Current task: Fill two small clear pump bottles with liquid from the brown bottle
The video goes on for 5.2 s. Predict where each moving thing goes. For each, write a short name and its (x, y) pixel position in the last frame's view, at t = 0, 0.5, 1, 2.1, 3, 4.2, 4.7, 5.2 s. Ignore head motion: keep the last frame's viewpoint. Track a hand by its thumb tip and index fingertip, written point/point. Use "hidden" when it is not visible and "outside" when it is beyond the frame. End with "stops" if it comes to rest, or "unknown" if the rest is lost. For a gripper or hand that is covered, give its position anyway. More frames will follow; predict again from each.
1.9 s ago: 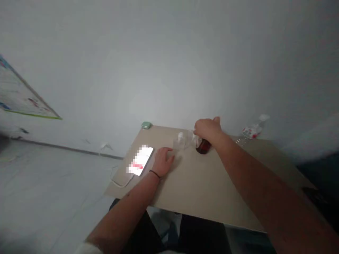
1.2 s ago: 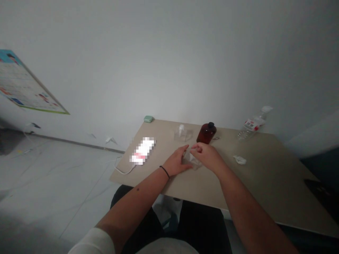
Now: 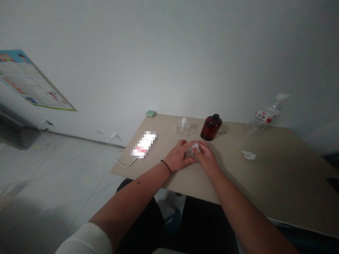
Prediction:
left hand: (197, 161)/(196, 141) (197, 162)/(195, 142) (197, 162)/(195, 142) (200, 162)/(203, 144) (198, 160)/(197, 143) stops

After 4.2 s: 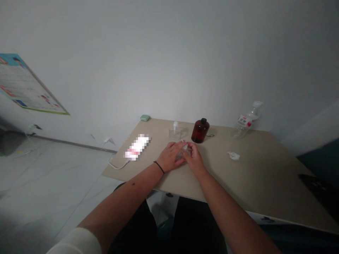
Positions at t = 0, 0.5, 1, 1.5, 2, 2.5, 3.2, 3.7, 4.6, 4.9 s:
small clear pump bottle: (182, 153) (182, 153) (183, 153) (182, 153) (183, 153) (182, 154) (182, 152) (182, 153) (188, 152) (189, 152)

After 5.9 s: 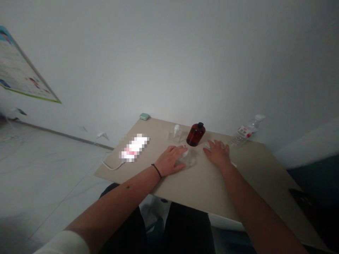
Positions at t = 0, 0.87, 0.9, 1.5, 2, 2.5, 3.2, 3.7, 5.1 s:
small clear pump bottle: (188, 158) (181, 157) (181, 157) (181, 158) (180, 158) (180, 158) (181, 157) (182, 158) (187, 158)
white pump head with tube: (186, 152) (186, 151) (186, 151) (187, 151) (186, 152) (187, 152) (186, 152) (187, 152) (216, 152)
right hand: (206, 147)/(208, 141) (183, 154)/(185, 148) (183, 154)/(185, 148) (183, 154)/(184, 148) (183, 153)/(184, 148) (184, 153)/(185, 147) (182, 154)/(184, 148) (183, 153)/(184, 148) (217, 157)/(218, 155)

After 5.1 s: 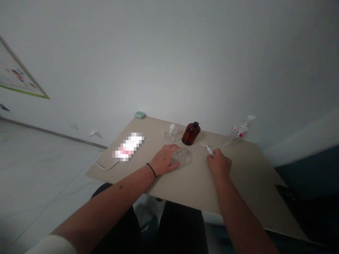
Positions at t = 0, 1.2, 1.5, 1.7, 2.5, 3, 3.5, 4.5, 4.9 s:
small clear pump bottle: (182, 157) (183, 158) (183, 158) (183, 158) (182, 157) (180, 153) (180, 154) (174, 142) (171, 143)
brown bottle: (191, 134) (191, 134) (191, 134) (191, 134) (191, 134) (191, 134) (191, 134) (179, 169) (174, 165)
black bottle cap: (195, 125) (195, 125) (195, 125) (195, 125) (195, 125) (195, 125) (196, 125) (187, 158) (180, 153)
left hand: (180, 164)/(180, 148) (179, 164)/(180, 149) (179, 165)/(180, 149) (179, 164)/(180, 150) (179, 165)/(180, 149) (176, 161)/(172, 141) (176, 160)/(171, 140) (173, 148)/(170, 136) (169, 147)/(168, 139)
right hand: (211, 155)/(212, 153) (204, 157)/(203, 153) (201, 158)/(201, 151) (202, 157)/(203, 151) (210, 154)/(210, 149) (213, 156)/(213, 150) (200, 131)/(200, 125) (180, 155)/(184, 157) (174, 149)/(178, 150)

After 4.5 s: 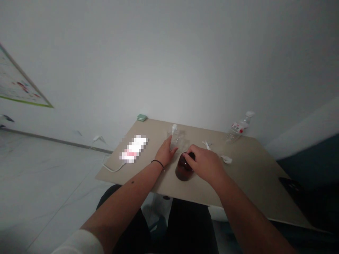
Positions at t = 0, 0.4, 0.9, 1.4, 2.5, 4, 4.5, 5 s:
small clear pump bottle: (177, 142) (175, 143) (178, 141) (178, 141) (178, 141) (179, 141) (176, 150) (176, 161)
brown bottle: (184, 167) (180, 163) (179, 161) (180, 159) (180, 159) (181, 160) (193, 165) (196, 163)
black bottle cap: (191, 156) (184, 151) (184, 151) (185, 151) (201, 146) (199, 158) hidden hidden
left hand: (177, 148)/(173, 136) (173, 147)/(171, 139) (185, 171)/(182, 150) (185, 171)/(182, 149) (186, 173)/(181, 150) (178, 148)/(175, 135) (177, 159)/(172, 142) (177, 172)/(175, 148)
right hand: (185, 154)/(188, 155) (178, 148)/(182, 149) (178, 151)/(176, 144) (183, 152)/(182, 141) (198, 146)/(198, 140) (175, 166)/(185, 148) (187, 166)/(196, 150) (192, 172)/(194, 150)

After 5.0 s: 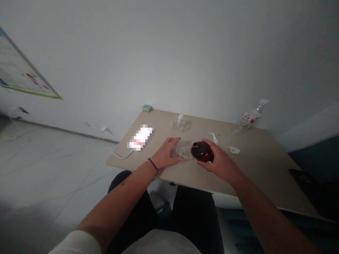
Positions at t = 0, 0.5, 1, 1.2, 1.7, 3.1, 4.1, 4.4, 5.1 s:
right hand: (198, 161)/(201, 140) (198, 161)/(197, 141) (200, 160)/(197, 141) (200, 159)/(197, 140) (202, 157)/(198, 140) (203, 157)/(199, 139) (205, 158)/(200, 140) stops

